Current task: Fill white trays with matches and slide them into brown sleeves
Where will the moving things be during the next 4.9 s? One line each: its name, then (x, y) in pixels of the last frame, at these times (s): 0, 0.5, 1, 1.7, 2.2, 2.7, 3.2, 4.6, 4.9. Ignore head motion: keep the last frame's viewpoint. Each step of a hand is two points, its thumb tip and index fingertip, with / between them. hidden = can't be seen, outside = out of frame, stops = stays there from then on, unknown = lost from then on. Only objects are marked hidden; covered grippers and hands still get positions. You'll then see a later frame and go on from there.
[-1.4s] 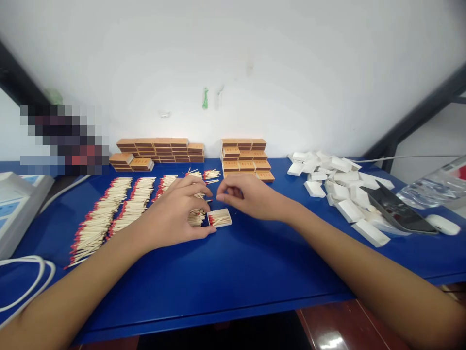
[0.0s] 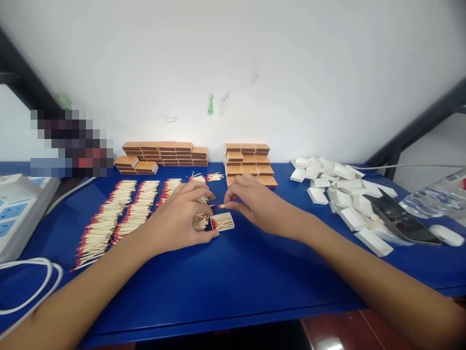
right hand: (225, 201)/(228, 206) (221, 186)/(221, 186) (217, 184)/(220, 186) (219, 194)/(222, 193) (219, 194)/(221, 191) (221, 194)/(224, 196) (232, 201)/(233, 201) (243, 201)/(251, 205) (235, 200)/(235, 201)

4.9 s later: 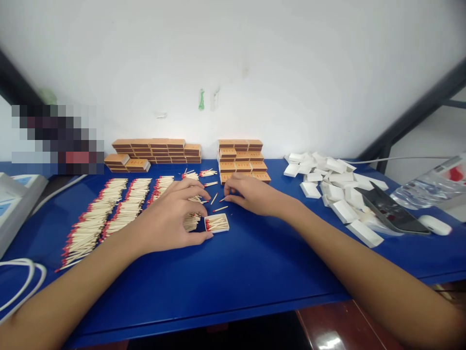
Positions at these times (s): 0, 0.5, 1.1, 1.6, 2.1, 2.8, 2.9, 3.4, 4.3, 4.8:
small bunch of matches: hidden hidden (226, 209) (226, 209) (226, 209) (224, 209) (223, 201) (217, 217) hidden hidden
right hand: (228, 197)/(228, 197) (221, 204)/(224, 207) (229, 199)/(231, 200) (244, 193)/(236, 194) (236, 200)/(237, 201) (229, 204)/(232, 208) (228, 201)/(231, 206) (221, 216)/(222, 219) (216, 186)/(220, 187) (218, 190)/(221, 190)

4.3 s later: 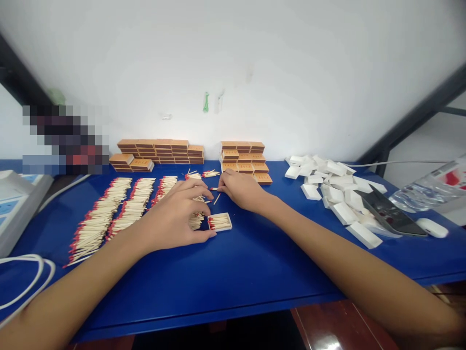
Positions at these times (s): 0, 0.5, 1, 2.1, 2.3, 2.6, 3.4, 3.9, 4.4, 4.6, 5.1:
small bunch of matches: (215, 189) (219, 191) (227, 195) (226, 196) (228, 196) (224, 195) (223, 194) (225, 198) (225, 198) (219, 216) hidden
right hand: (219, 186)/(222, 187) (221, 190)/(224, 190) (224, 188)/(227, 188) (231, 197)/(234, 197) (233, 197)/(238, 200) (232, 196)/(238, 198) (228, 193)/(228, 190) (229, 193)/(230, 197) (230, 196)/(231, 199) (227, 211)/(227, 214) (227, 205)/(230, 204)

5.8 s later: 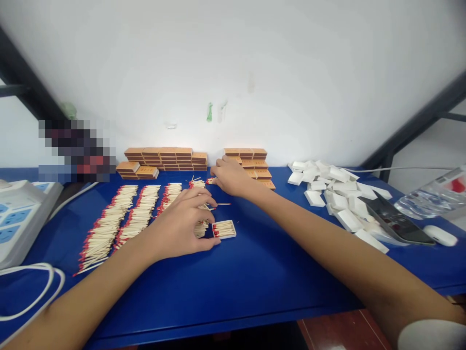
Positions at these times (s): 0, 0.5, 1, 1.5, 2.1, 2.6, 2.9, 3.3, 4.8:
single match: (224, 204) (224, 204) hidden hidden hidden hidden (224, 215) (224, 224) hidden
right hand: (214, 179)/(215, 176) (218, 192)/(223, 192) (228, 203)/(230, 207) (224, 215)/(223, 212) (226, 207)/(232, 209) (235, 211)/(232, 213) (226, 215)/(230, 219) (229, 222)/(230, 226) (227, 225)/(233, 226)

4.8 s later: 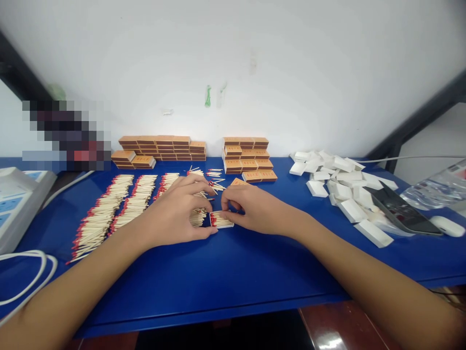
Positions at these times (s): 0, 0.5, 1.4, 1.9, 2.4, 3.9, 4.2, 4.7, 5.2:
left hand: (215, 229)/(210, 218) (215, 230)/(210, 218) (215, 230)/(209, 219) (215, 229)/(208, 219) (215, 228)/(208, 219) (216, 229)/(209, 218) (216, 228)/(210, 219) (216, 229)/(210, 219) (223, 244)/(220, 206)
right hand: (225, 214)/(230, 216) (249, 179)/(257, 181) (240, 180)/(239, 176) (237, 179)/(231, 175) (229, 183)/(238, 178) (234, 182)/(232, 177) (246, 177)/(243, 172) (252, 179)/(250, 174) (263, 180)/(273, 170)

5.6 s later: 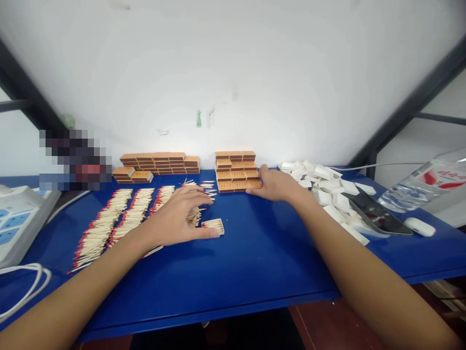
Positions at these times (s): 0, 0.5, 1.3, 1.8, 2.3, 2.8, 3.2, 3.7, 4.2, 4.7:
white matchbox tray: (213, 227) (213, 227) (213, 227) (217, 213) (225, 178) (220, 186) (220, 189) hidden hidden hidden
brown matchbox sleeve: (192, 159) (192, 159) (190, 157) (191, 155) (202, 184) (202, 189) (206, 190) (208, 187) (218, 190) (215, 193)
left hand: (220, 237)/(216, 205) (236, 196)/(228, 190) (193, 163)/(187, 162) (194, 161)/(192, 155) (205, 192)/(200, 181) (205, 197)/(200, 185) (209, 198)/(204, 187) (214, 198)/(207, 180) (219, 207)/(214, 177) (217, 203)/(215, 182)
right hand: (248, 190)/(259, 177) (247, 187)/(258, 174) (221, 240)/(216, 215) (225, 224)/(223, 211) (228, 189)/(232, 178) (224, 197)/(226, 185) (223, 199)/(219, 187) (214, 199)/(205, 177) (213, 187)/(208, 185) (215, 191)/(215, 189)

